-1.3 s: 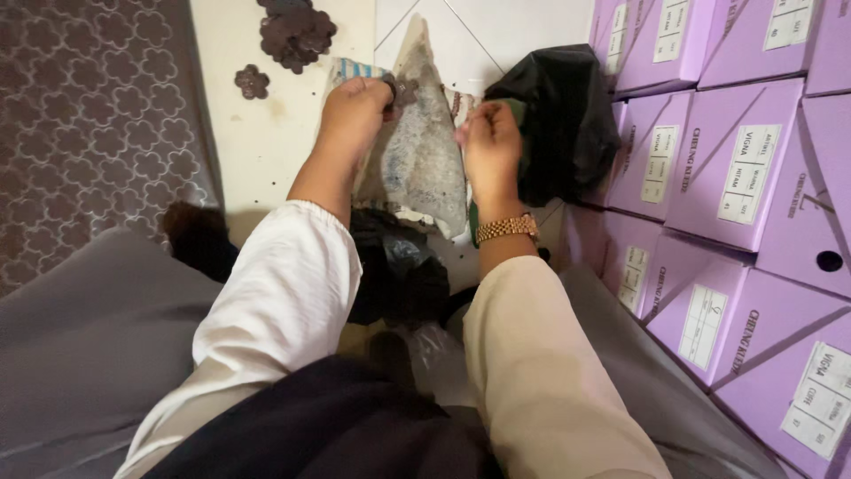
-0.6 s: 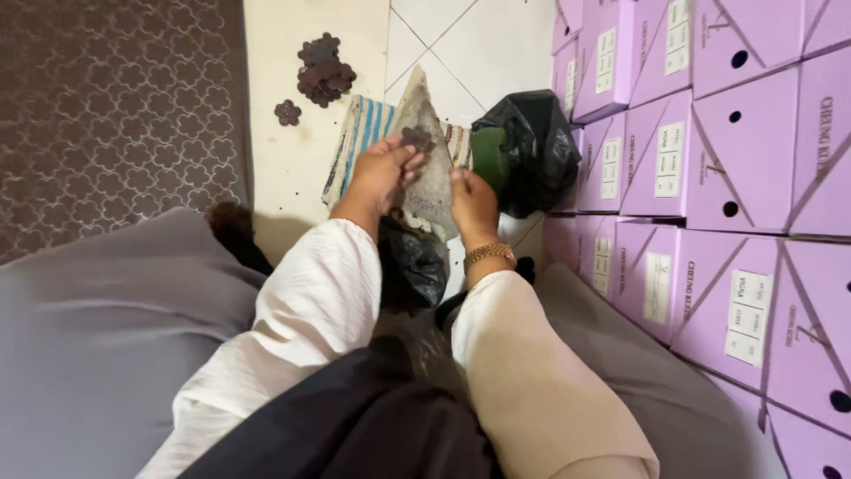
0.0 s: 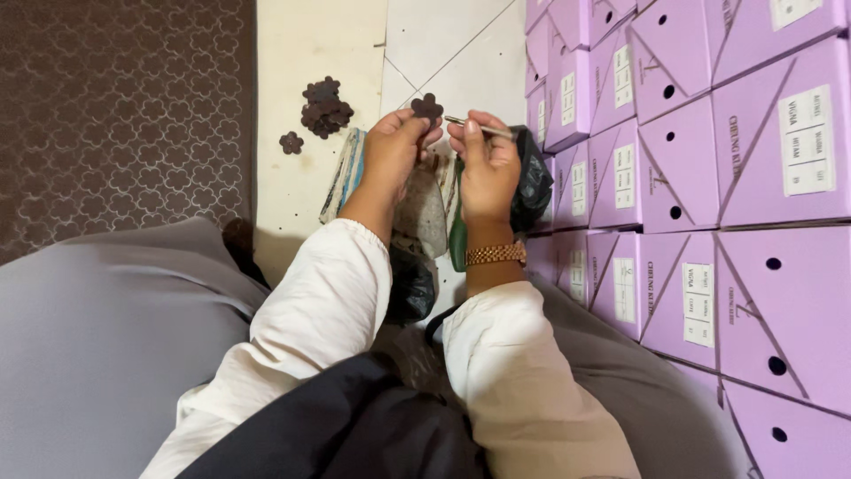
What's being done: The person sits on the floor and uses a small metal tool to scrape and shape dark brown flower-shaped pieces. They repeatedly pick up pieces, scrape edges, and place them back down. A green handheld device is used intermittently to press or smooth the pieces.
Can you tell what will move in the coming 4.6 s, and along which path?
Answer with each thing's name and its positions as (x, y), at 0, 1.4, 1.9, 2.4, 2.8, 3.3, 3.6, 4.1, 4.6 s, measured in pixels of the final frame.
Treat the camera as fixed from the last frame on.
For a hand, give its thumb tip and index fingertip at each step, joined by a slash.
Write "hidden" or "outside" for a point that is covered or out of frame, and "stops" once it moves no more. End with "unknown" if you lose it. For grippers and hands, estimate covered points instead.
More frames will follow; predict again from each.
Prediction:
dark brown flower-shaped piece: (427, 109) (432, 110) (400, 182) (393, 174) (392, 174) (391, 174) (392, 173) (390, 174) hidden
thin metal punch tool: (479, 126) (466, 128) (443, 183) (430, 183) (415, 182) (415, 184) (411, 183) (408, 173) (406, 171)
left hand: (422, 122)/(425, 114) (431, 117)/(435, 115) (397, 187)/(392, 184) (387, 185)/(376, 175) (387, 185)/(379, 179) (387, 186)/(380, 180) (386, 186)/(386, 179) (383, 190)/(374, 175) (396, 176)/(395, 159)
right hand: (472, 127)/(473, 116) (449, 126)/(451, 115) (436, 181)/(437, 176) (421, 184)/(425, 180) (408, 185)/(409, 178) (406, 187)/(408, 179) (404, 186)/(404, 178) (401, 175)/(400, 169) (398, 176)/(399, 174)

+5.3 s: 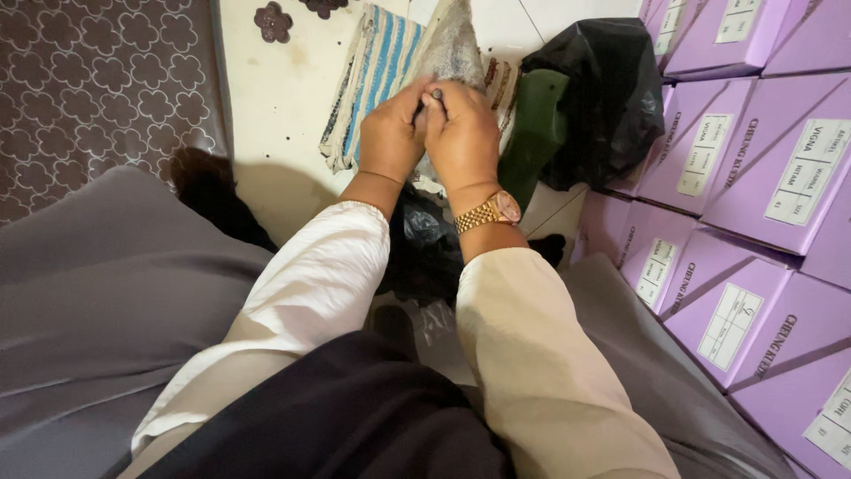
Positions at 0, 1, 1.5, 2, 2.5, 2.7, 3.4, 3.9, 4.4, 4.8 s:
green plastic shoe last: (535, 129) (537, 130) (505, 55) (489, 44) (497, 40) (456, 93) (500, 50) (446, 80) (463, 80) (465, 93)
left hand: (432, 100)/(433, 73) (440, 105)/(437, 95) stops
right hand: (428, 94)/(430, 88) (492, 171)/(535, 163) (457, 132)/(548, 89) (439, 131)/(535, 79) (444, 130)/(531, 77) (438, 154)/(492, 111) (440, 135)/(524, 85) (434, 134)/(491, 88) (442, 150)/(505, 105) (441, 152)/(497, 103)

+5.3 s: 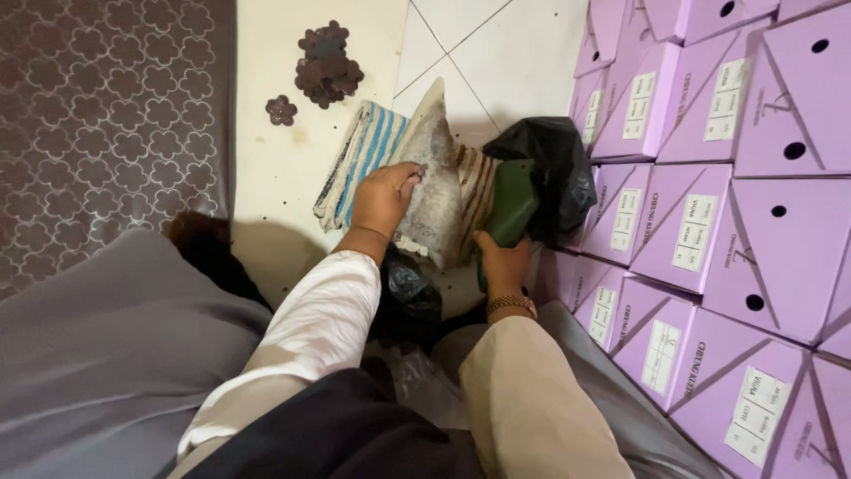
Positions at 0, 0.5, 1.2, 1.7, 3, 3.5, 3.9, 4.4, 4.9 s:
dark brown flower-shaped piece: hidden hidden (413, 172) (423, 153) (419, 146) (414, 147) (383, 103) (467, 137) (462, 142)
thin metal punch tool: (419, 172) (419, 173) (422, 181) (431, 163) (431, 140) (430, 149) (425, 153) (505, 147) (506, 145)
green plastic shoe last: (511, 210) (543, 188) stops
left hand: (418, 178)/(417, 169) (417, 179)/(416, 163) (406, 181)/(405, 174) (414, 160)/(416, 150) (429, 146)/(423, 138) (422, 145)/(419, 141) (389, 113)/(373, 102) (459, 144)/(455, 130) (460, 150)/(459, 146)
right hand: (476, 233)/(516, 224) (448, 204)/(478, 177) (424, 186)/(427, 180) (435, 176)/(439, 168) (436, 157)/(439, 157) (439, 157)/(427, 170) (429, 168)/(419, 180) (478, 149)/(472, 150) (475, 148)/(471, 149)

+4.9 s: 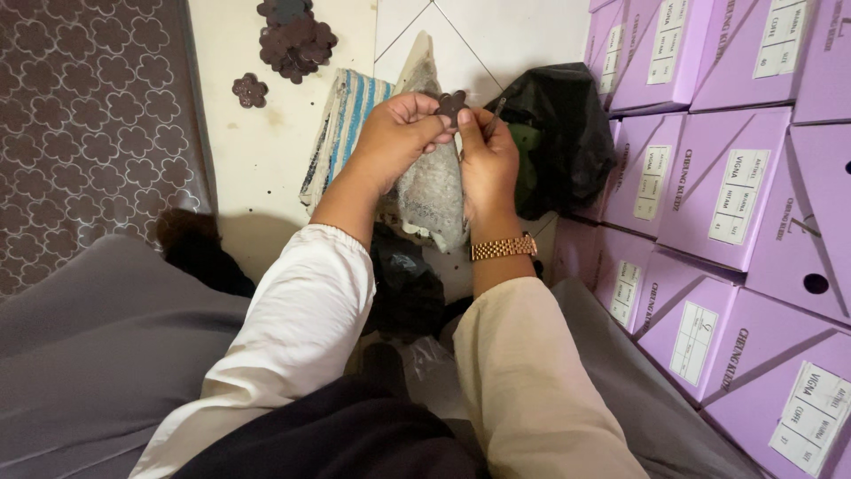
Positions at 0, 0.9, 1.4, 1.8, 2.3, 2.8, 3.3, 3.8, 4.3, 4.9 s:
dark brown flower-shaped piece: (451, 108) (453, 107) (452, 114) (451, 115) (450, 115) (443, 113) (454, 114) (454, 100) (458, 104) (454, 90)
thin metal punch tool: (503, 106) (504, 107) (500, 108) (490, 110) (493, 110) (484, 106) (478, 106) (487, 103) hidden hidden
left hand: (448, 118)/(448, 113) (435, 117)/(451, 102) (446, 122)/(448, 119) (443, 121)/(445, 119) (437, 125)/(444, 118) (429, 112)/(437, 116) (436, 115)/(443, 112) (442, 106)/(437, 107) (445, 106)/(448, 112) (442, 99)/(444, 96)
right hand: (466, 113)/(463, 115) (468, 112)/(467, 114) (461, 116)/(464, 119) (455, 116)/(455, 122) (470, 113)/(460, 118) (454, 120)/(451, 116) (434, 125)/(450, 98) (459, 110)/(453, 115) (464, 111)/(455, 115) (464, 113)/(475, 112)

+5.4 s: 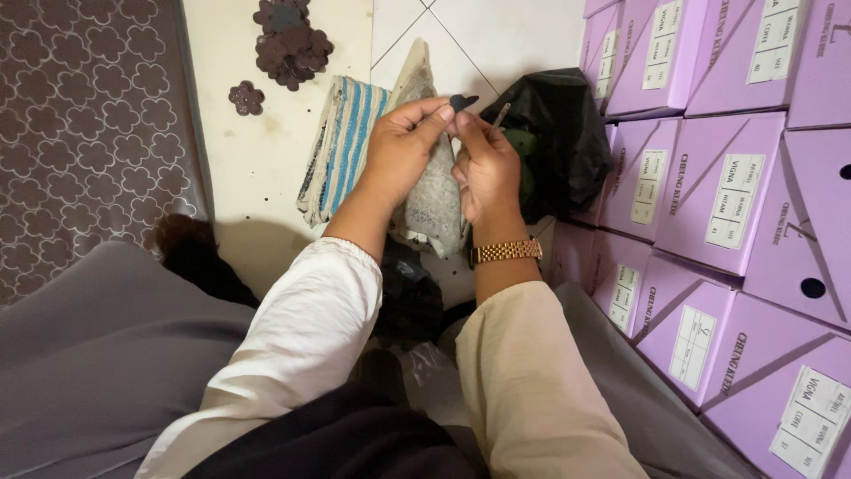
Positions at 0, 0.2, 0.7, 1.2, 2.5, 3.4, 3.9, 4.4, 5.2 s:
dark brown flower-shaped piece: (461, 102) (460, 104) (453, 112) (453, 111) (450, 109) (449, 124) (443, 104) (458, 101) (447, 111)
thin metal punch tool: (500, 116) (499, 115) (472, 140) (472, 110) (482, 114) (480, 125) (491, 113) (481, 130) hidden
left hand: (448, 115)/(452, 105) (447, 114)/(451, 105) (443, 121)/(440, 124) (445, 120)/(446, 117) (440, 114)/(446, 117) (444, 128)/(444, 130) (431, 98)/(443, 105) (445, 107)/(455, 111) (437, 101)/(441, 88)
right hand: (467, 117)/(459, 120) (457, 122)/(460, 122) (450, 129)/(461, 122) (454, 121)/(457, 119) (448, 128)/(455, 121) (450, 138)/(452, 145) (456, 123)/(457, 111) (453, 125)/(461, 114) (460, 117)/(480, 103)

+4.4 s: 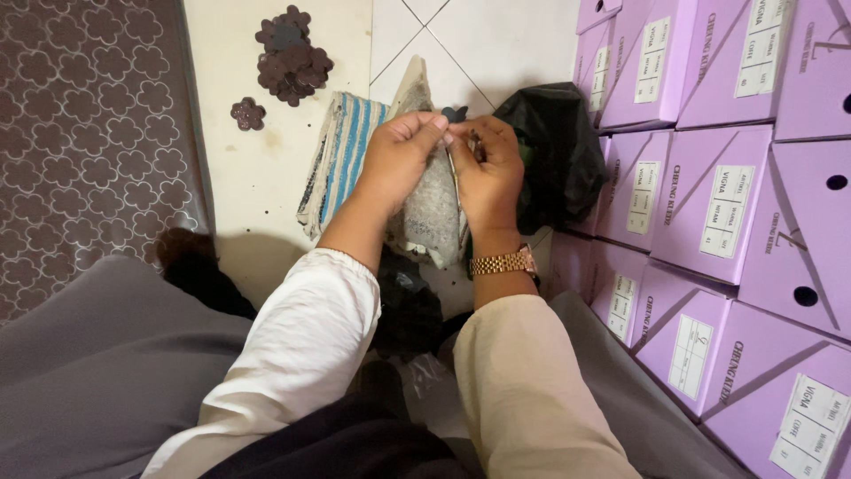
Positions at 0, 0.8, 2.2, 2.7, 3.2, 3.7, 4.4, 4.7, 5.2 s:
thin metal punch tool: (477, 144) hidden (489, 124) (504, 128) (509, 126) (503, 126) (508, 128) (518, 121) (511, 120)
left hand: (442, 121)/(451, 125) (434, 116)/(438, 104) (447, 133)/(446, 116) (442, 129)/(439, 103) (447, 138)/(455, 124) (444, 134)/(447, 127) (442, 130)/(455, 123) (448, 132)/(455, 107) (447, 143)/(450, 126)
right hand: (450, 139)/(457, 129) (457, 131)/(476, 117) (467, 132)/(465, 123) (474, 125)/(466, 117) (473, 123)/(468, 124) (465, 127)/(463, 125) (472, 122)/(463, 126) (476, 117)/(474, 115) (470, 125)/(478, 125)

